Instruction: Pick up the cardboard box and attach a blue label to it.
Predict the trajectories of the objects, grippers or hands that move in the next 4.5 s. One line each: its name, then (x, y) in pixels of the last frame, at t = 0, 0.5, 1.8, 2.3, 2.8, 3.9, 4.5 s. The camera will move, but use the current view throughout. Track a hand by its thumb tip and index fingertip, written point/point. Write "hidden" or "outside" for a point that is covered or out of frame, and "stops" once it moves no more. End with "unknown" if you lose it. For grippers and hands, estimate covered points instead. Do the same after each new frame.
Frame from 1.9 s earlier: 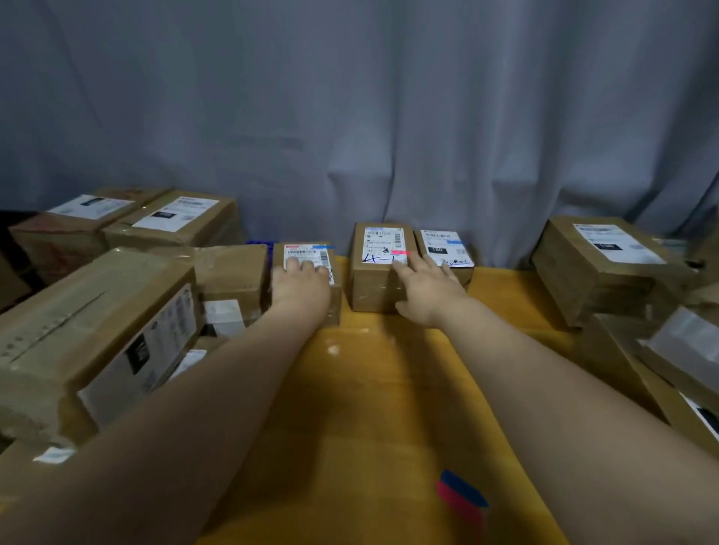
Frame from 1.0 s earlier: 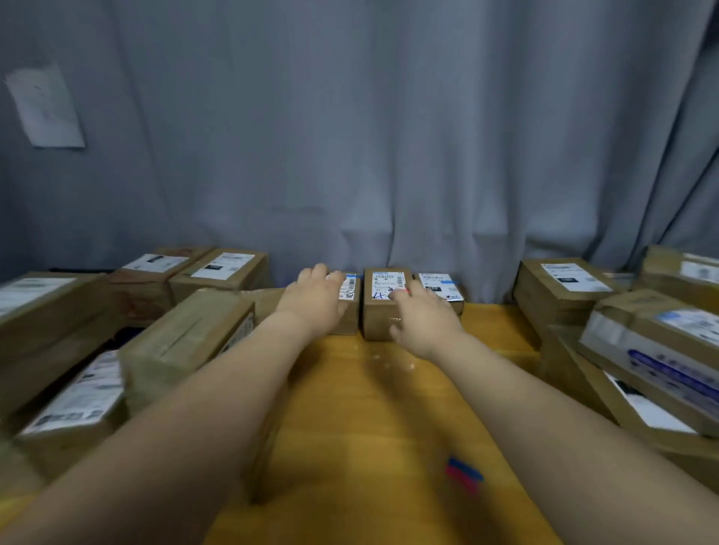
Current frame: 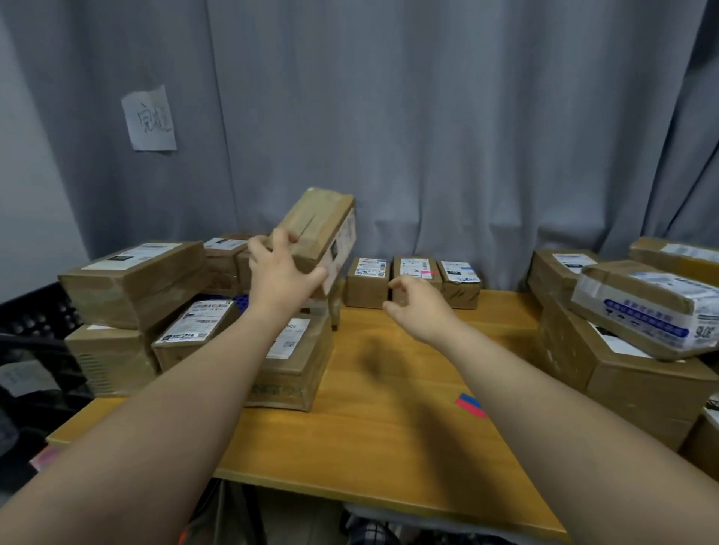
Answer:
cardboard box marked 150: (315, 238) (420, 229) (413, 369) (419, 374) stops
pad of pink and blue sticky labels: (472, 406) (472, 406) (461, 361) (433, 320) (428, 325) (423, 328) (425, 338)
left hand: (323, 265)/(295, 239) (401, 263)/(385, 255) (404, 338)/(379, 332) (433, 328)/(431, 309) (437, 332)/(428, 315) (432, 336)/(418, 325) (424, 322)/(425, 325)
right hand: (383, 302)/(388, 283) (436, 250)/(453, 233) (457, 360)/(466, 349) (443, 326)/(436, 319) (433, 329)/(429, 323) (430, 330)/(422, 324) (422, 326)/(422, 330)

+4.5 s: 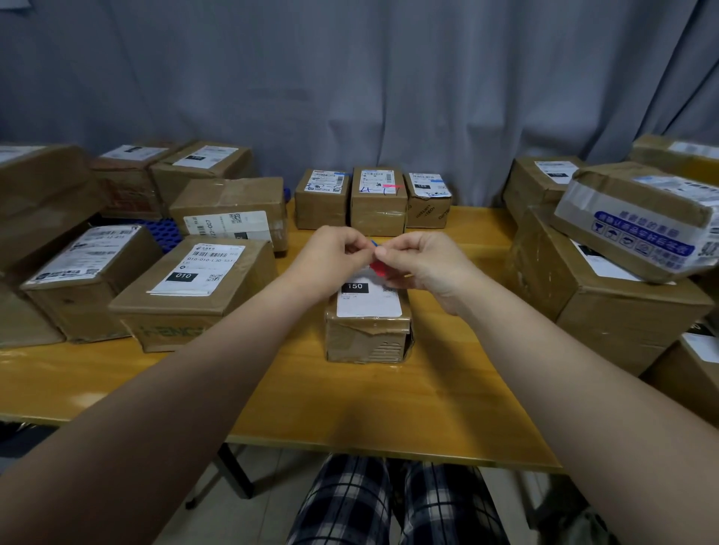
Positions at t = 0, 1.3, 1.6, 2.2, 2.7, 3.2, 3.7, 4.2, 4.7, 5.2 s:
cardboard box marked 150: (368, 309) (368, 309) (368, 309) (368, 309) (368, 309) (369, 306) (446, 162) (472, 203) (475, 197) (470, 209)
pad of pink and blue sticky labels: (379, 265) hidden (430, 311) stops
blue sticky label: hidden (381, 244) (404, 245) (389, 268) (385, 270) (392, 270) (470, 136) (494, 182) (489, 178) (488, 191)
left hand: (377, 246)/(378, 250) (369, 241)/(368, 248) (368, 252)/(370, 251) (371, 270)/(378, 251) (372, 270)/(385, 264) (355, 275)/(328, 274) (398, 182)/(385, 167) (413, 200)/(413, 183) (402, 193)/(398, 174) (331, 172)/(327, 141)
right hand: (373, 252)/(375, 256) (377, 250)/(382, 241) (398, 240)/(404, 240) (389, 265)/(400, 274) (386, 263)/(414, 260) (396, 274)/(407, 284) (444, 172)/(485, 175) (490, 190)/(502, 203) (434, 180)/(447, 176) (334, 172)/(343, 171)

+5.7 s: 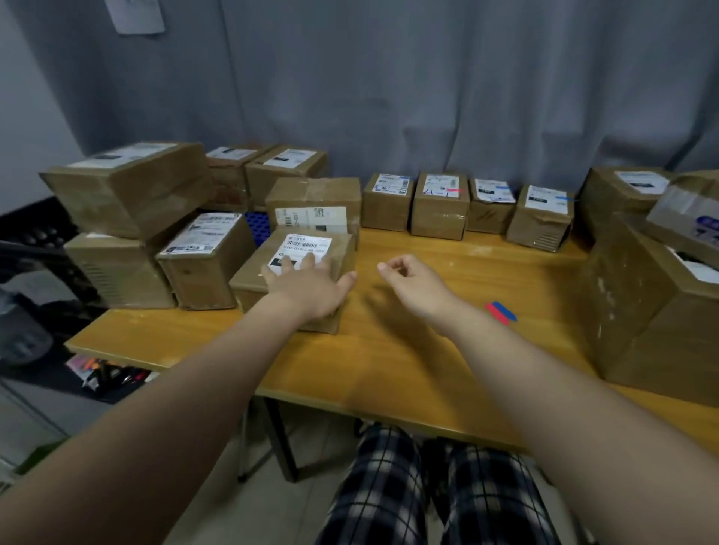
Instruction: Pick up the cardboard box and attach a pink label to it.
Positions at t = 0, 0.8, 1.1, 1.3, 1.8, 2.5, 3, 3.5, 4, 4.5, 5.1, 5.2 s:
HENGPIN cardboard box marked 010: (294, 275) (421, 241) (448, 221) (452, 220) (443, 274) (461, 282) stops
pad of pink and blue sticky labels: (501, 312) (501, 312) (501, 312) (501, 312) (499, 310) (501, 304) (462, 235) (457, 243) (454, 237) (468, 233) (522, 264) (522, 279)
left hand: (355, 271)/(328, 254) (398, 254)/(373, 227) (417, 250)/(387, 217) (421, 248)/(391, 217) (432, 263)/(410, 246) (434, 268)/(414, 250) (452, 242)/(450, 223) (458, 257)/(454, 240) (451, 241)/(442, 244) (454, 242)/(459, 243) (441, 229)/(441, 236) (446, 229)/(445, 236)
right hand: (379, 261)/(383, 265) (459, 253)/(467, 232) (487, 235)/(502, 202) (490, 233)/(504, 201) (491, 288)/(501, 295) (496, 305)/(516, 310) (466, 239)/(455, 236) (466, 246)/(454, 246) (460, 240)/(450, 240) (454, 244)/(453, 244) (516, 261)/(540, 247) (520, 274)/(542, 261)

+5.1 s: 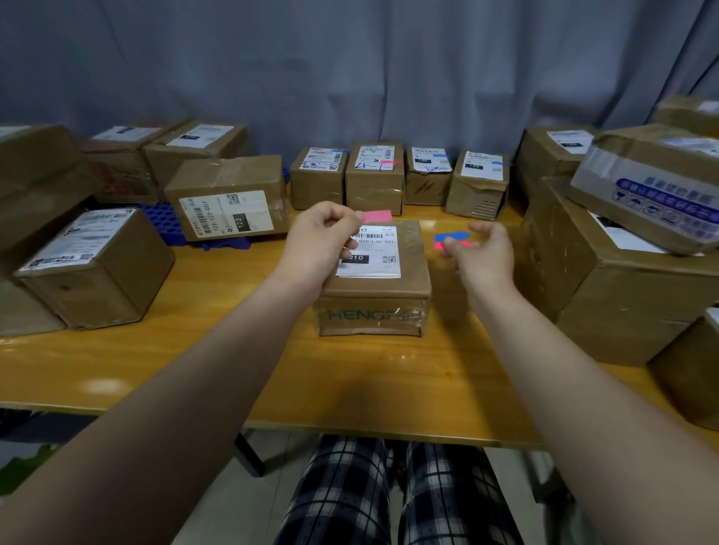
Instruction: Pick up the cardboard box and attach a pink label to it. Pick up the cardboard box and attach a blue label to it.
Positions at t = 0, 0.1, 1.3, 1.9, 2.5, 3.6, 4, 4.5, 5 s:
HENGPIN cardboard box marked 010: (373, 278) (373, 278) (373, 278) (373, 278) (373, 278) (327, 103) (334, 129) (338, 139) (338, 139)
cardboard box marked 122: (227, 198) (227, 198) (227, 198) (227, 198) (227, 198) (227, 198) (226, 193) (250, 201) (286, 212)
pad of pink and blue sticky labels: (453, 240) (456, 256) (457, 284) stops
pink sticky label: (377, 216) (382, 218) (416, 205) (393, 247) (391, 255) (353, 90) (353, 114) stops
left hand: (359, 212)/(361, 219) (365, 211)/(365, 219) (377, 235)/(379, 217) (378, 250)/(381, 228) (371, 248)/(384, 245) (304, 131)/(281, 106) (271, 147)/(268, 134) (264, 200)/(261, 179) (247, 188)/(227, 156)
right hand: (448, 237)/(471, 220) (454, 250)/(475, 234) (409, 207)/(415, 202) (389, 235)/(410, 239) (403, 239)/(423, 229) (359, 106)/(385, 107) (352, 122)/(380, 118) (274, 180)/(295, 198) (340, 205)/(342, 217)

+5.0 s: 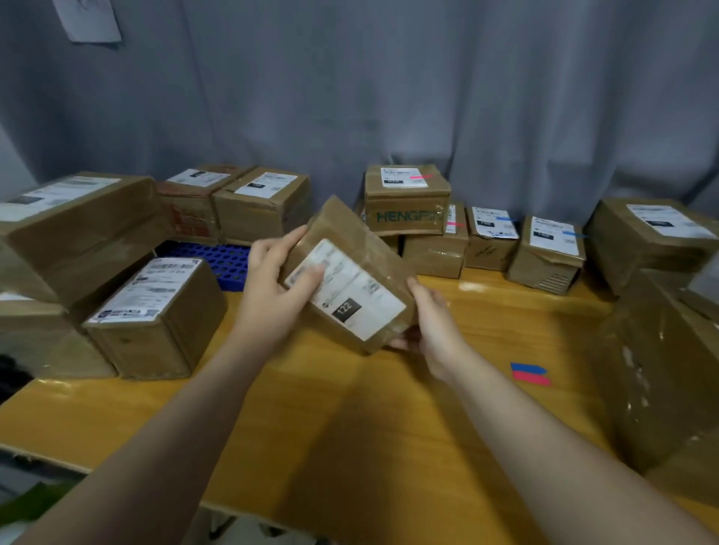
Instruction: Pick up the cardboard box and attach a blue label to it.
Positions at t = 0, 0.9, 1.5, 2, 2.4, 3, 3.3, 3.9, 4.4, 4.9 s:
cardboard box marked 122: (348, 276) (455, 284) (460, 276) (447, 304) (455, 325) (463, 340) stops
pad of pink and blue sticky labels: (530, 374) hidden hidden (520, 368) (529, 387) (477, 277) (477, 282) (461, 293) (489, 269) (489, 274)
left hand: (321, 261)/(304, 225) (425, 317)/(421, 281) (459, 317)/(427, 265) (439, 284)/(439, 266) (445, 303)/(446, 286) (460, 279)/(460, 254) (474, 293)/(464, 260) (475, 288)/(460, 265) (498, 278)/(485, 253) (478, 265)/(477, 260)
right hand: (408, 278)/(406, 286) (475, 321)/(492, 290) (498, 297)/(494, 305) (513, 377)/(523, 362) (520, 376)/(525, 363) (484, 280)/(471, 275) (479, 280)/(472, 282) (480, 286)/(462, 272) (501, 271)/(486, 255) (501, 266)/(479, 254)

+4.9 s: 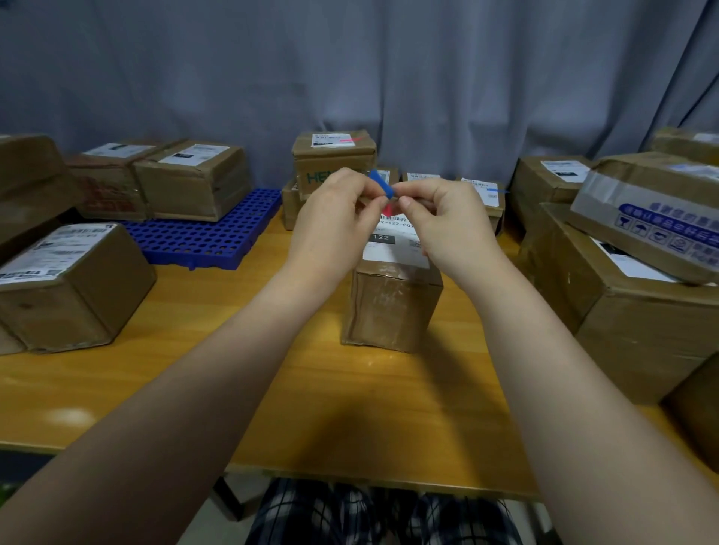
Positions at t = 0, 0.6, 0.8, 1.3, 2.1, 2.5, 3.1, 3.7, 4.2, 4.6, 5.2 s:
cardboard box marked 122: (392, 282) (392, 282) (392, 282) (392, 282) (392, 282) (392, 282) (392, 282) (392, 282) (392, 282) (374, 273) (427, 119)
pad of pink and blue sticky labels: (383, 193) (383, 197) (389, 188) (395, 177) (449, 296) stops
blue sticky label: hidden hidden hidden (383, 169) (396, 197) (401, 195) (416, 213) (398, 229) (398, 231) (400, 224) (459, 78)
left hand: (381, 193)/(381, 191) (392, 203)/(392, 204) (399, 195)/(401, 195) (373, 167)/(379, 173) (383, 190)/(382, 204) (391, 189)/(390, 196) (391, 235)/(386, 218) (384, 232)/(393, 214) (385, 235)/(389, 230) (366, 218)/(349, 218) (369, 123)/(361, 105)
right hand: (404, 195)/(386, 187) (392, 185)/(387, 195) (399, 183)/(397, 188) (406, 171)/(405, 172) (439, 191)/(443, 179) (401, 200)/(405, 189) (420, 206)/(427, 215) (402, 222)/(411, 235) (403, 220)/(428, 214) (403, 226)/(418, 252) (427, 109)/(448, 124)

